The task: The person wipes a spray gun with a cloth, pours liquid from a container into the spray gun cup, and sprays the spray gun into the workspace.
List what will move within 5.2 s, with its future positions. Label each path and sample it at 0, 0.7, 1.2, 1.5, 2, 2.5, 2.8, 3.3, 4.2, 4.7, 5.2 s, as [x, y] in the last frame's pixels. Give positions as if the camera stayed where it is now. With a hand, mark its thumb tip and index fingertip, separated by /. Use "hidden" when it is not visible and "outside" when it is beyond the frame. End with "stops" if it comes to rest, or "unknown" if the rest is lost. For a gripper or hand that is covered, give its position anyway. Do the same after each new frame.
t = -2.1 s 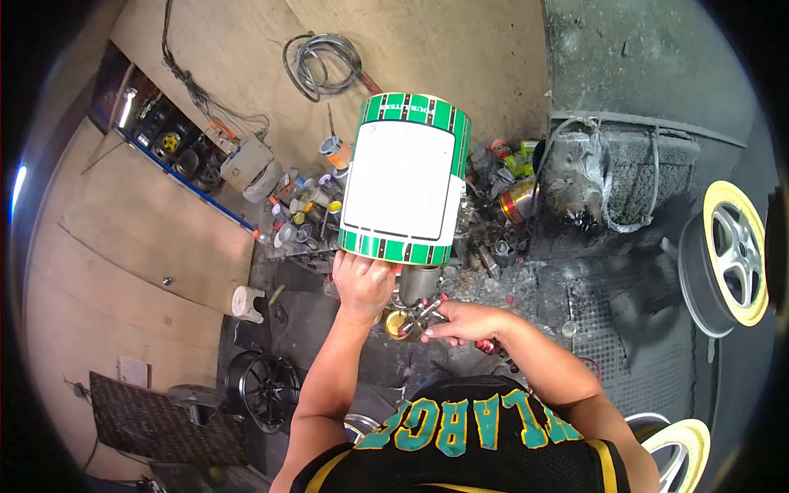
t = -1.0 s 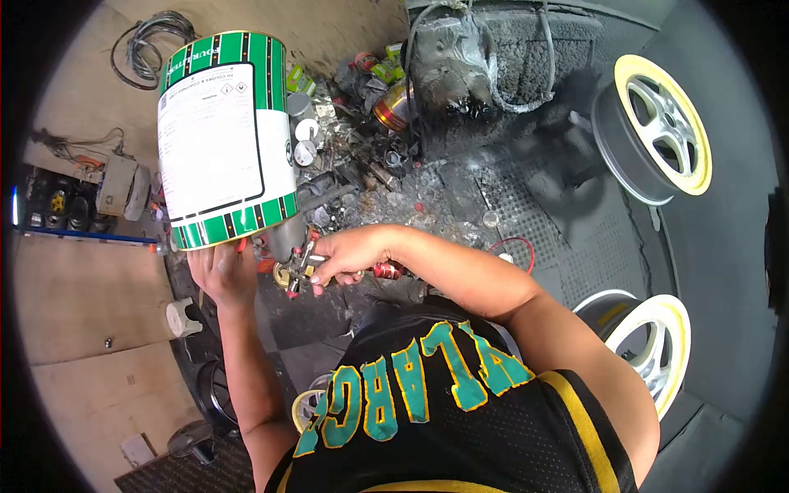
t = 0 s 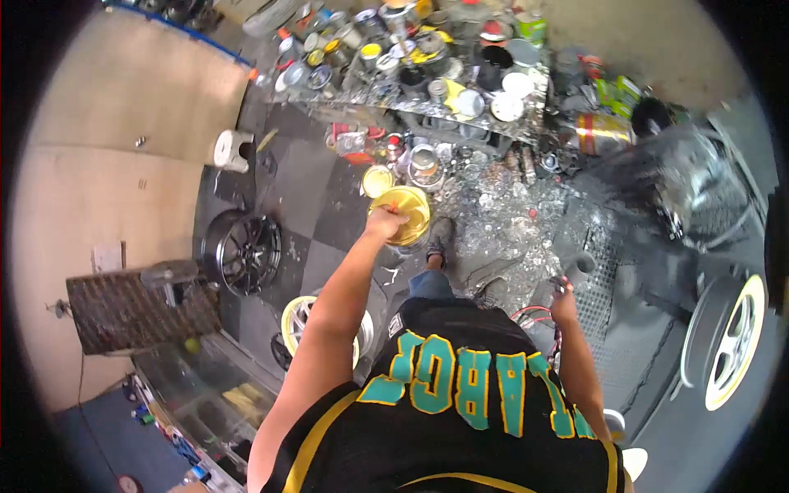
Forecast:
green and white can with gold top: [401, 216] [402, 184] [395, 184] [403, 194] stops
spray gun with metal cup and red hose: [565, 282] [612, 288] [601, 263] [624, 259] [604, 275] [590, 286] [623, 278] [613, 281] [593, 281] [549, 277] [542, 284]
left hand: [407, 216]/[399, 217] [405, 178]/[405, 184] [390, 175]/[393, 179] [340, 153]/[352, 147] [315, 153]/[331, 140] [341, 100]/[366, 93] [362, 59]/[394, 53] [600, 318]/[607, 305] [486, 316]/[484, 309] [539, 278]/[540, 283] [523, 278]/[528, 285]
right hand: [554, 298]/[557, 286] [596, 286]/[592, 293] [585, 267]/[586, 264] [606, 261]/[605, 263] [597, 286]/[596, 273] [577, 302]/[581, 289] [601, 288]/[608, 280] [600, 292]/[613, 278] [577, 294]/[580, 286] [547, 303]/[548, 291] [548, 308]/[548, 300]

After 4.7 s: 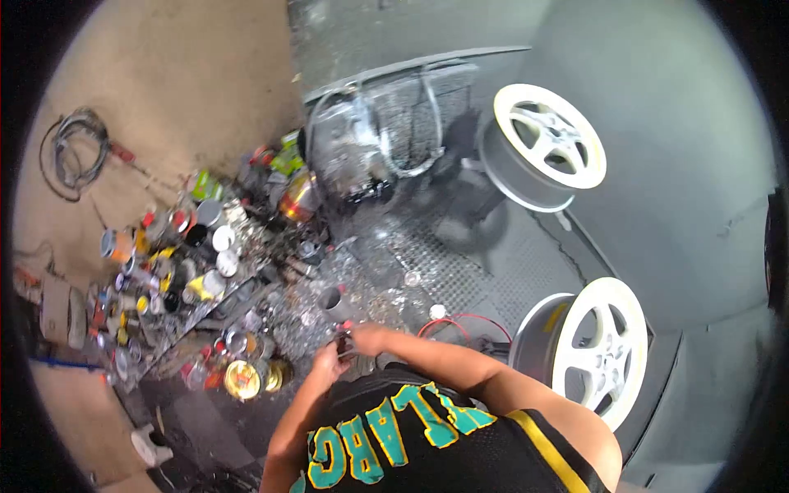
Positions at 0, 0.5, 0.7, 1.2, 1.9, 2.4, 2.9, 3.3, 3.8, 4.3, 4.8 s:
spray gun with metal cup and red hose: [343, 330] [345, 339] [342, 340] [405, 260] [407, 270] [429, 246] [431, 249] [444, 242] [432, 259] [423, 265] [417, 264]
left hand: [339, 338]/[346, 339] [337, 349]/[345, 348] [335, 351]/[342, 349] [347, 400]/[351, 390] [350, 402]/[354, 394] [337, 410]/[339, 402] [335, 411]/[338, 400] [338, 411]/[338, 405] [342, 408]/[343, 402] [335, 405]/[336, 401] [334, 406]/[334, 401]
right hand: [358, 346]/[354, 338] [358, 349]/[357, 344] [359, 347]/[351, 337] [407, 281]/[403, 261] [410, 289]/[407, 270] [418, 264]/[419, 252] [426, 265]/[430, 250] [437, 260]/[441, 245] [428, 274]/[430, 256] [421, 284]/[421, 265] [411, 281]/[413, 260]

